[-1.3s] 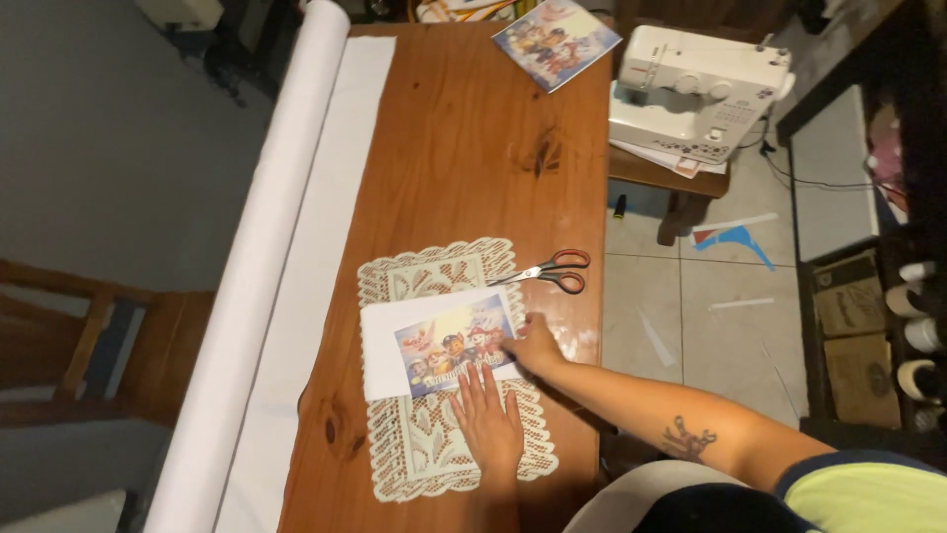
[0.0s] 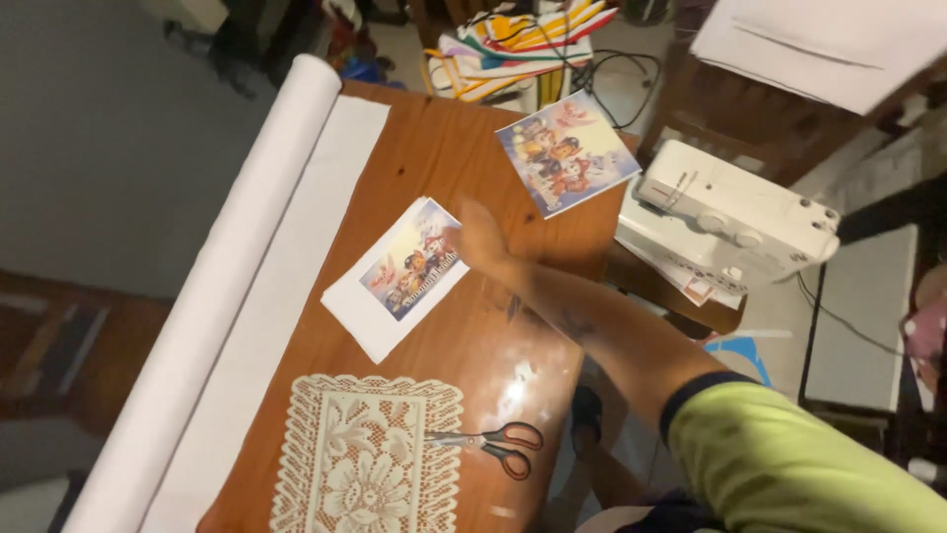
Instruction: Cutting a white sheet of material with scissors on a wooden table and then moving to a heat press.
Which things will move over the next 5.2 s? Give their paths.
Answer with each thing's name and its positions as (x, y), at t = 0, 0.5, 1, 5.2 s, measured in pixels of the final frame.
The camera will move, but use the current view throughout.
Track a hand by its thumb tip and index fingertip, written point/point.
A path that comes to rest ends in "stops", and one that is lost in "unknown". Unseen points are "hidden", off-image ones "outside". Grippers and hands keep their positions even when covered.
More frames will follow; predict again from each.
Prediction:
right hand: (448, 236)/(462, 209) (605, 417)/(556, 394) (739, 499)/(745, 506) outside

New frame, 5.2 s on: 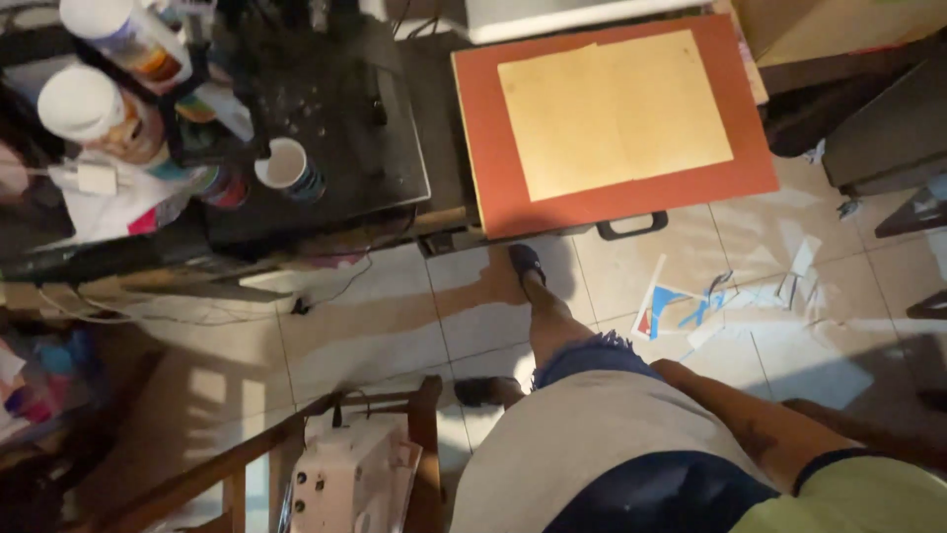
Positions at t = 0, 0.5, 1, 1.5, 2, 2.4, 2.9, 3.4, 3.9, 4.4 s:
right hand: (642, 378)/(644, 378) (632, 211)/(634, 214) (701, 175)/(706, 186) (726, 148)/(718, 149) (701, 130)/(724, 129) (710, 117)/(714, 133) (711, 115)/(713, 134) (715, 105)/(720, 129) (712, 115)/(715, 137) (717, 121)/(726, 136)

